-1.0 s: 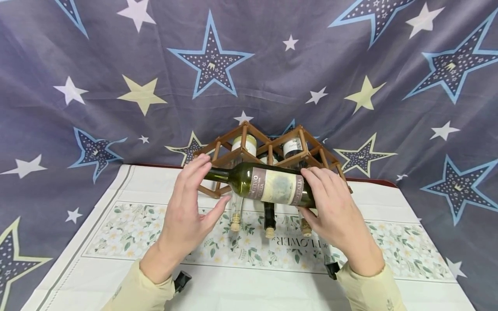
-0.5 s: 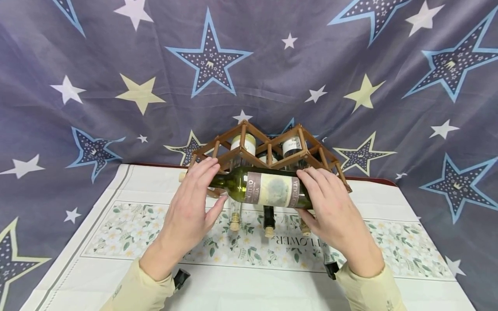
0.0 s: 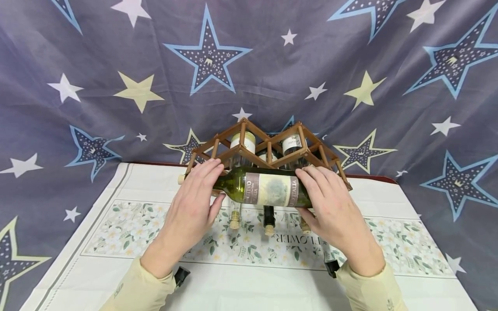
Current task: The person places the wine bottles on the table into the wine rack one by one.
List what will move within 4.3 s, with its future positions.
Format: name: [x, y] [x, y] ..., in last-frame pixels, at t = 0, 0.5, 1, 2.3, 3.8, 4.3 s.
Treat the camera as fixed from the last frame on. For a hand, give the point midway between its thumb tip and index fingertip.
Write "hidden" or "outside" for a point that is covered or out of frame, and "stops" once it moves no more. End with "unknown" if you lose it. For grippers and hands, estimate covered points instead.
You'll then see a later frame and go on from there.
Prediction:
green wine bottle with cream and mauve label: [261, 188] [260, 191] [261, 191] [259, 188] [235, 181] [225, 181]
left hand: [217, 180] [219, 182] [220, 184] [214, 184] [186, 182] [177, 184]
right hand: [291, 189] [291, 190] [291, 190] [294, 185] [307, 182] [303, 185]

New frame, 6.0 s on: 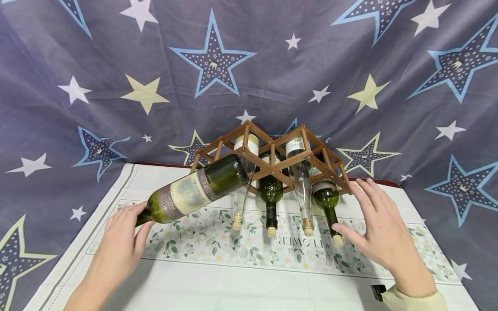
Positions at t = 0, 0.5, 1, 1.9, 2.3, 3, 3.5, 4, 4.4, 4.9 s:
green wine bottle with cream and mauve label: [189, 194] [181, 203] [180, 212] [181, 216] [182, 213] [185, 208] [188, 207] [191, 209] [193, 211] [197, 211]
left hand: [146, 211] [138, 224] [138, 235] [144, 235] [146, 233] [149, 230] [153, 230] [159, 236] [168, 241] [180, 240]
right hand: [334, 205] [342, 208] [345, 210] [345, 210] [345, 210] [345, 210] [343, 211] stops

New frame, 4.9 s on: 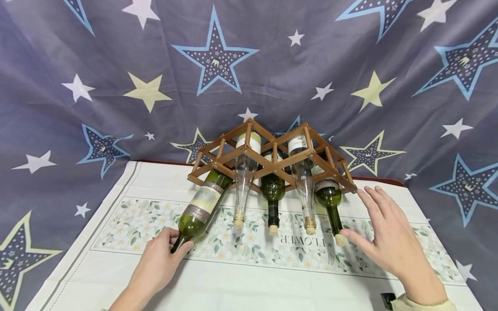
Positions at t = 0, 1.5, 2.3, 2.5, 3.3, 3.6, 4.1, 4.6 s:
green wine bottle with cream and mauve label: [199, 209] [210, 201] [214, 196] [214, 194] [216, 188] [217, 186] [217, 184] [218, 182]
left hand: [182, 237] [196, 227] [201, 216] [202, 214] [204, 208] [205, 205] [206, 202] [207, 199]

